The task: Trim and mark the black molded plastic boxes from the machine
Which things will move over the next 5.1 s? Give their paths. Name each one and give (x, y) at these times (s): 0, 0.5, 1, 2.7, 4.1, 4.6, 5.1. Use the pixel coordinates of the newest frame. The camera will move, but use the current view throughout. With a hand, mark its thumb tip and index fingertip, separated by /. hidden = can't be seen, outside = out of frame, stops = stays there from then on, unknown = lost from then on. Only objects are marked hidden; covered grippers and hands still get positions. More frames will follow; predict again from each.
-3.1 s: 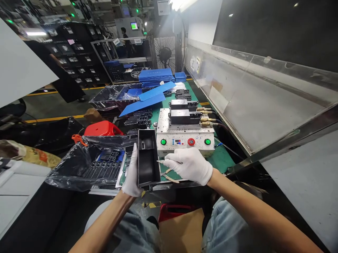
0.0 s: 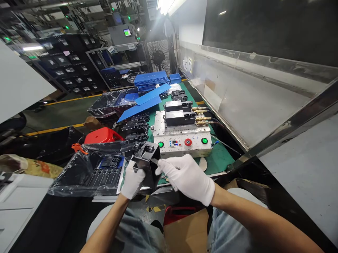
black molded plastic box: (147, 164) (159, 179) (159, 178) (155, 163) (119, 153) (118, 156) (136, 156)
metal trimming knife: (162, 164) (170, 151) (162, 152) (130, 158) (145, 159) (166, 172) (173, 167)
left hand: (146, 164)/(144, 157) (148, 159)/(160, 158) (151, 158)/(164, 161) (146, 149)/(161, 151) (104, 149)/(117, 144) (107, 145)/(120, 144) (131, 153)/(135, 151)
right hand: (159, 162)/(157, 178) (169, 147)/(177, 160) (166, 148)/(176, 159) (153, 155)/(168, 163) (163, 160)/(165, 165) (180, 172)/(179, 170) (205, 151)/(217, 157)

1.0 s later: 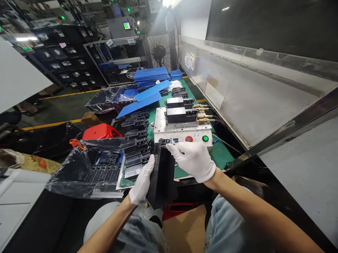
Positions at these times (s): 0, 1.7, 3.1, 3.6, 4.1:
black molded plastic box: (161, 175) (157, 159) (120, 149) (119, 152) (137, 153)
metal trimming knife: (172, 147) (137, 153) (151, 155) (168, 168) (177, 163)
left hand: (153, 155)/(166, 158) (148, 145)/(162, 147) (104, 144)/(117, 140) (108, 141)/(120, 139) (132, 149)/(136, 148)
right hand: (169, 145)/(178, 156) (156, 151)/(170, 160) (165, 157)/(166, 162) (181, 169)/(179, 167) (206, 148)/(218, 155)

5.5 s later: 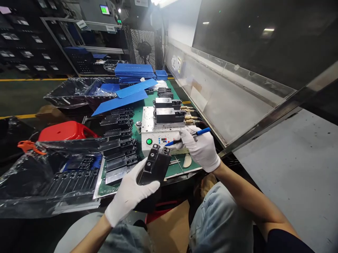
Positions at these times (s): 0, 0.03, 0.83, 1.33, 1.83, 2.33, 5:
black molded plastic box: (155, 171) (155, 171) (157, 174) (153, 171) (151, 172) (127, 153) hidden
blue marker pen: (188, 137) (187, 137) (177, 146) (172, 153) (167, 160) (152, 196) (140, 218)
left hand: (159, 179)/(151, 158) (159, 180)/(152, 158) (161, 180)/(154, 158) (161, 176)/(152, 156) (161, 174)/(152, 156) (130, 147)/(128, 146) unknown
right hand: (179, 129)/(179, 140) (178, 129)/(177, 140) (166, 142)/(170, 150) unknown

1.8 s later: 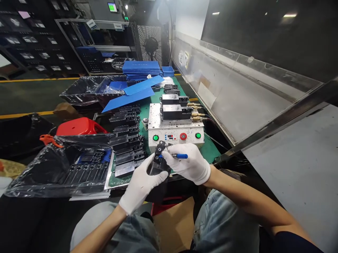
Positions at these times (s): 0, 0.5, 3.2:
black molded plastic box: (158, 167) (135, 148) hidden
blue marker pen: (174, 156) (160, 190) (148, 209)
left hand: (168, 169)/(159, 151) (138, 142)/(136, 141) unknown
right hand: (164, 151)/(169, 160) (154, 187)/(147, 185) (139, 213)/(128, 217)

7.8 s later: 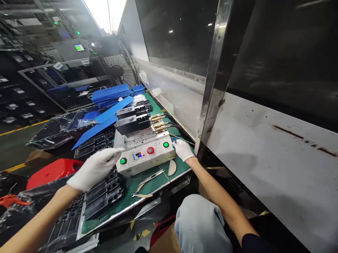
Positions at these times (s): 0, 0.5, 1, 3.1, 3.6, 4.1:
left hand: (120, 158)/(127, 150) (130, 110)/(127, 106) unknown
right hand: (172, 143)/(174, 145) (173, 151)/(177, 142) (130, 125)/(127, 109) unknown

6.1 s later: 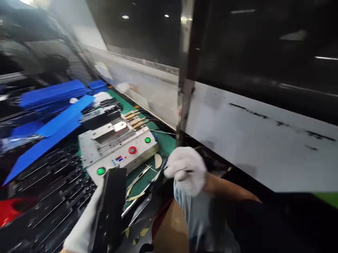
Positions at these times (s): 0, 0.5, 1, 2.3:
black molded plastic box: (111, 209) (120, 186) (101, 126) (114, 130)
left hand: (112, 178)/(126, 180) (113, 174)/(118, 168) (77, 116)/(83, 116) (91, 115)/(92, 115)
right hand: (169, 178)/(164, 176) (159, 161)/(159, 143) (105, 129)/(85, 121) (97, 111)/(102, 110)

